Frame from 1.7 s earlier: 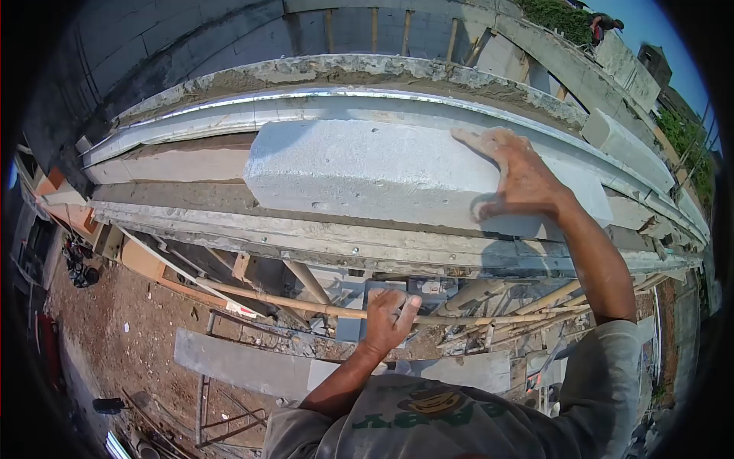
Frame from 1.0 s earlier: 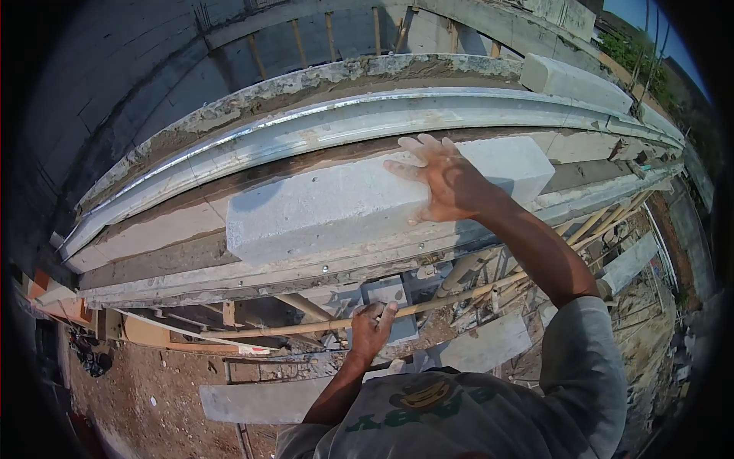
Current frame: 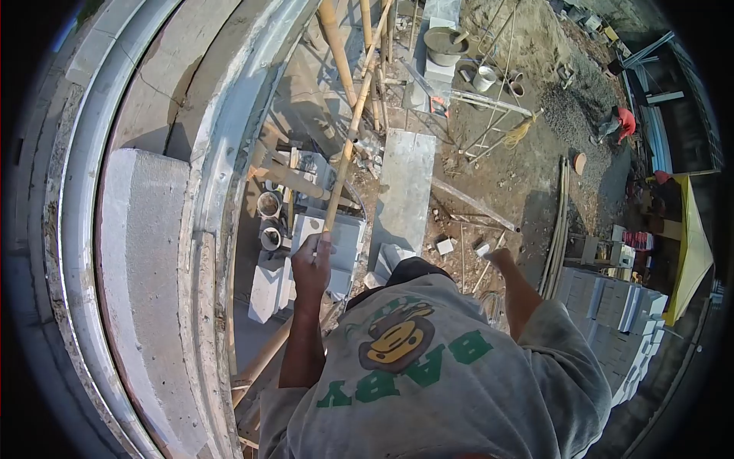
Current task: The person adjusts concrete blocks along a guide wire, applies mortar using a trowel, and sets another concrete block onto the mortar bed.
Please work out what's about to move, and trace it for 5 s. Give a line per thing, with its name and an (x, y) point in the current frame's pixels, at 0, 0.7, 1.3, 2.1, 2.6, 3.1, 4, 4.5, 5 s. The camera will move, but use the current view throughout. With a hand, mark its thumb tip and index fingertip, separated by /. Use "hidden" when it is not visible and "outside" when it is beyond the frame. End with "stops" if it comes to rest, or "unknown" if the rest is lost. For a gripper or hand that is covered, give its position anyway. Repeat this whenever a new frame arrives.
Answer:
round mortar bucket: (444, 46) (444, 46) (444, 46) (444, 46) (444, 46) (445, 45) (395, 154) (400, 182) (403, 184)
wooden-handled trowel: (459, 39) (459, 39) (459, 39) (459, 39) (459, 39) (459, 39) (459, 39) (459, 39) (447, 81)
left hand: (326, 235)/(329, 239) outside outside outside unknown
right hand: (481, 257)/(489, 259) (450, 175)/(451, 181) (460, 173)/(460, 173) (437, 92)/(440, 93) unknown

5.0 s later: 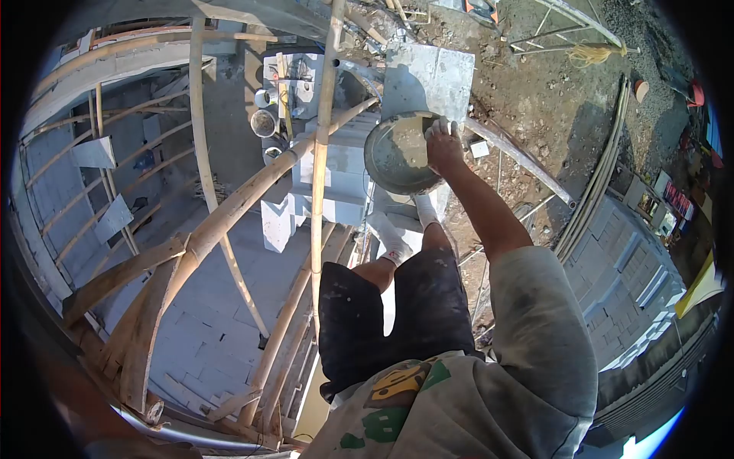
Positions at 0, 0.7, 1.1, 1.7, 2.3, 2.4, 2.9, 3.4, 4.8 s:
wooden-handled trowel: outside (438, 147) (428, 150) (421, 159) (424, 169) (425, 169) (483, 236) hidden outside

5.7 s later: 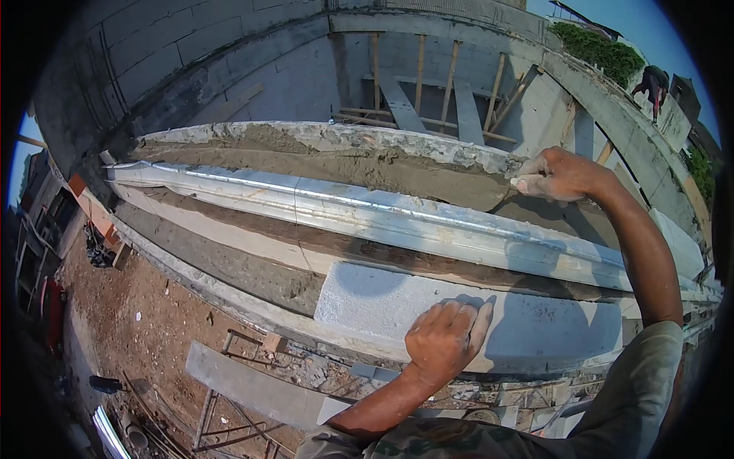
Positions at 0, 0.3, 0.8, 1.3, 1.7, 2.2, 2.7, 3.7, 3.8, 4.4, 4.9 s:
wooden-handled trowel: (470, 190) (447, 164) (488, 196) (644, 250) (598, 425) (488, 458) (484, 431) (496, 450) (510, 453) (663, 402) (534, 190)
left hand: (482, 311)/(470, 319) (484, 310)/(472, 316) (481, 308)/(470, 319) (485, 311)/(474, 322) (493, 314)/(468, 320) (498, 352)/(479, 339) (493, 369)/(483, 358) (513, 360)/(505, 342) (514, 353)/(505, 331) (499, 360)/(500, 341) (486, 358)/(494, 341)
right hand: (524, 185)/(531, 185) (507, 165)/(507, 166) (542, 194)/(541, 187) (672, 296)/(668, 293) (587, 458)/(586, 455) outside (476, 436)/(475, 437) outside outside unknown

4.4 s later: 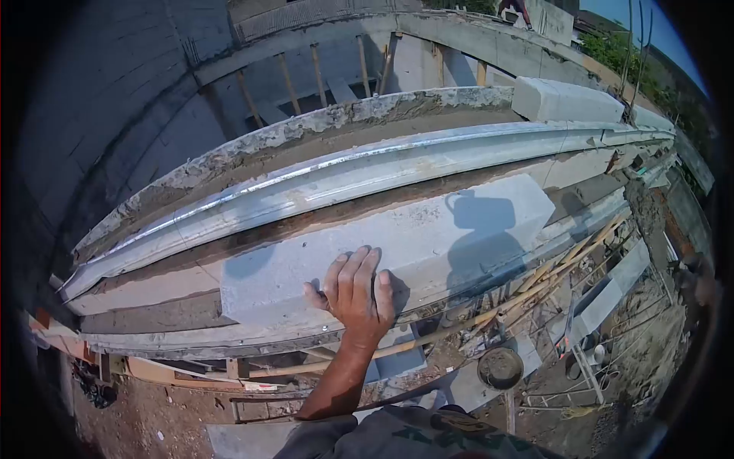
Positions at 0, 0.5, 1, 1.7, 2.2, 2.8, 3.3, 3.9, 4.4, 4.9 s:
wooden-handled trowel: (651, 229) (338, 116) (251, 144) (443, 120) (535, 80) (562, 363) (519, 373) (504, 368) (499, 372) (541, 373)
left hand: (383, 273)/(375, 256) (382, 282)/(375, 260) (383, 281)/(375, 261) (385, 284)/(377, 263) (382, 282)/(373, 265) (368, 279)/(345, 254) (449, 289)/(434, 270) (461, 302)/(452, 288) (460, 301)/(451, 285) (413, 275)/(385, 254)
right hand: (673, 271)/(673, 266) (410, 110)/(412, 101) (285, 126)/(300, 118) (482, 111)/(491, 104) (579, 104)/(581, 105) (563, 378)/(563, 383) (519, 385)/(519, 385) (501, 379)/(501, 380) (499, 387)/(499, 387) (546, 395)/(546, 397)

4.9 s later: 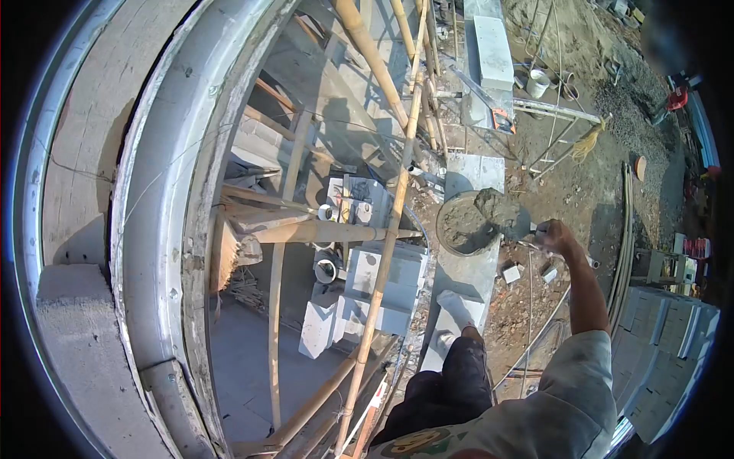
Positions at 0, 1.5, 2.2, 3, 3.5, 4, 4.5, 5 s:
wooden-handled trowel: (508, 217) (58, 149) (41, 144) (48, 118) (61, 134) (78, 62) (499, 251) (470, 242)

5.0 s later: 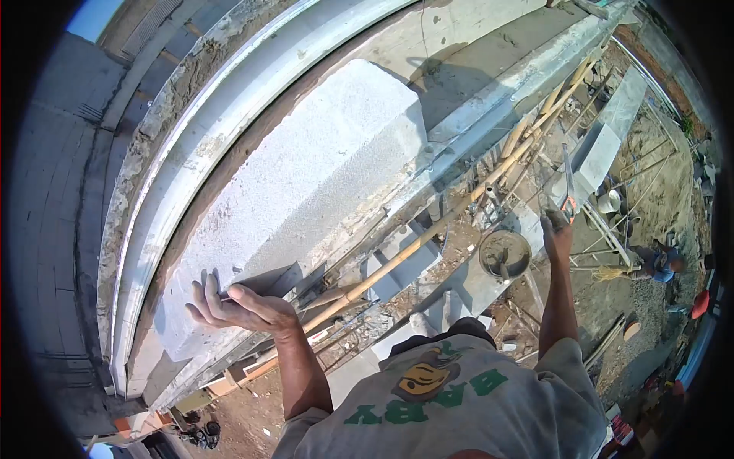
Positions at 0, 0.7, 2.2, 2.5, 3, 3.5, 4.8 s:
long white concrete block: (296, 195) (258, 243) (125, 112) (167, 84) (187, 88) stops
left hand: (234, 290)/(208, 276) (163, 360)/(174, 340) (51, 289)/(56, 276) (70, 247)/(77, 236) (89, 223)/(100, 220) (84, 228)/(93, 216) (88, 222)/(93, 211)
right hand: (544, 218)/(549, 212) (408, 96)/(394, 83) unknown

